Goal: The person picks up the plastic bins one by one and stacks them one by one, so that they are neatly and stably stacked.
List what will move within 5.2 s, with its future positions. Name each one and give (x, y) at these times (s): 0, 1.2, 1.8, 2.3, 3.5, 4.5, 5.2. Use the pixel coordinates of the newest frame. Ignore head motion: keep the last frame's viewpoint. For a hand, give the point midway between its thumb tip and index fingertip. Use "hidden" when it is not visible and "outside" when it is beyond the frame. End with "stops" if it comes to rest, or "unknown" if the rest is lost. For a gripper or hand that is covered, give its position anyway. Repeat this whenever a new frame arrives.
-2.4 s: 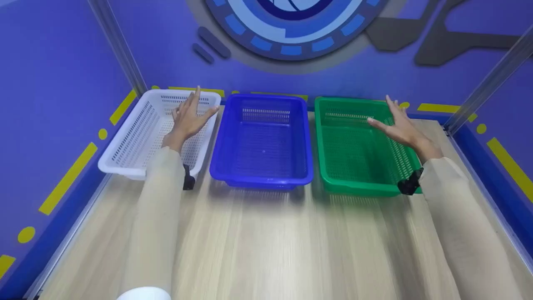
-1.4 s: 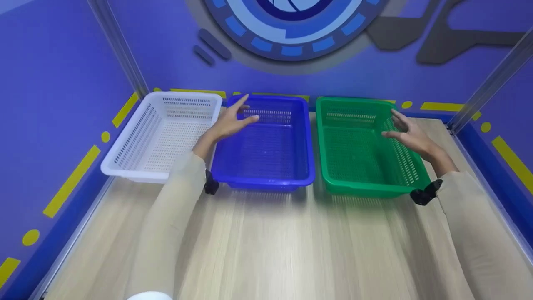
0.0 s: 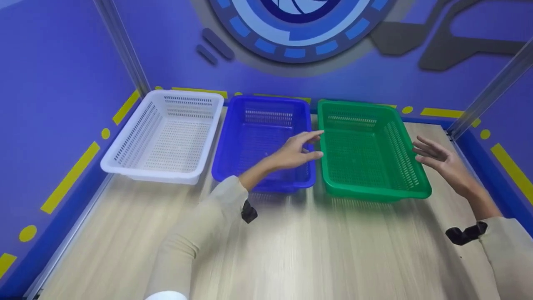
green plastic basket: (370, 151) (370, 151) (368, 151) (369, 151) (366, 126) (333, 108) (305, 107)
left hand: (326, 145) (335, 156) (334, 161) (335, 156) (315, 124) (283, 110) (253, 112)
right hand: (419, 150) (413, 163) (416, 165) (417, 165) (419, 145) (390, 122) (366, 123)

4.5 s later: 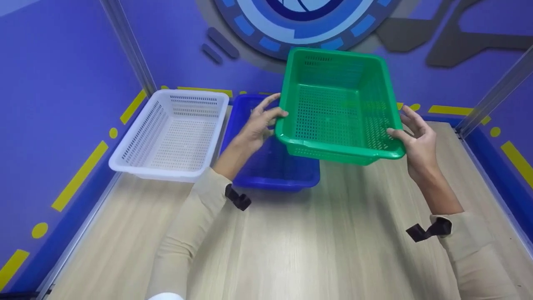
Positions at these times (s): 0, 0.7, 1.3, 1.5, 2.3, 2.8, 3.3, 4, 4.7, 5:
green plastic basket: (338, 106) (310, 106) (282, 111) (275, 113) (270, 126) (269, 132) (272, 136) stops
left hand: (288, 108) (258, 110) (233, 115) (227, 119) (225, 131) (225, 135) (229, 140) (228, 145) (225, 146) (202, 139)
right hand: (397, 120) (372, 121) (343, 129) (334, 133) (323, 148) (321, 150) (323, 151) (320, 157) (323, 154) (323, 138)

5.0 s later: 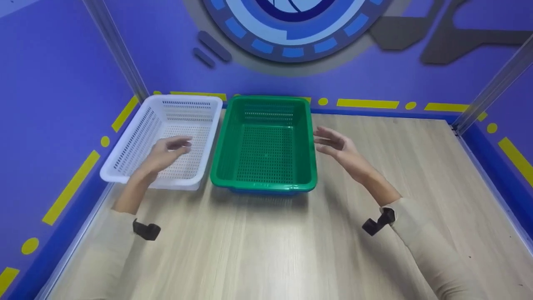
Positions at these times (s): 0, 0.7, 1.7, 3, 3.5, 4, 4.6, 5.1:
white plastic basket: (166, 140) (166, 140) (167, 141) (157, 144) (151, 133) (150, 124) (164, 112) (182, 108)
left hand: (195, 146) (131, 149) (120, 158) (109, 164) unknown
right hand: (319, 141) (248, 138) (207, 153) (185, 155) (194, 148) (207, 136) (228, 126) (245, 127)

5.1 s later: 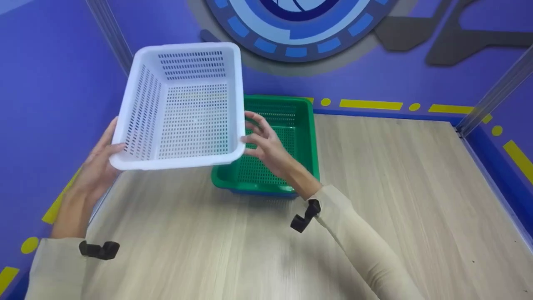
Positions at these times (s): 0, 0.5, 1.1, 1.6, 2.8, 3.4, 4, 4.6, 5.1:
white plastic basket: (183, 107) (205, 107) (205, 107) (205, 108) (224, 119) (223, 120) (228, 127) (228, 124) (229, 129)
left hand: (127, 133) (148, 133) (150, 134) (151, 133) (172, 139) (174, 139) (182, 142) stops
right hand: (247, 128) (266, 125) (267, 123) (267, 122) (281, 130) (280, 129) (284, 134) (285, 135) (282, 139)

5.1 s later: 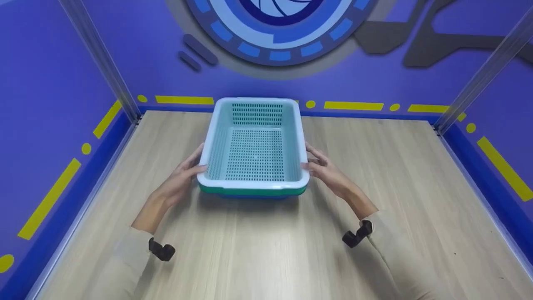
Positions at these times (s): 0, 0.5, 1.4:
green plastic basket: (255, 152) (255, 152) (268, 151)
white plastic basket: (255, 144) (255, 146) (268, 145)
blue plastic basket: (253, 197) (253, 197) (268, 194)
left hand: (210, 156) (211, 160) (225, 159)
right hand: (304, 156) (304, 159) (318, 157)

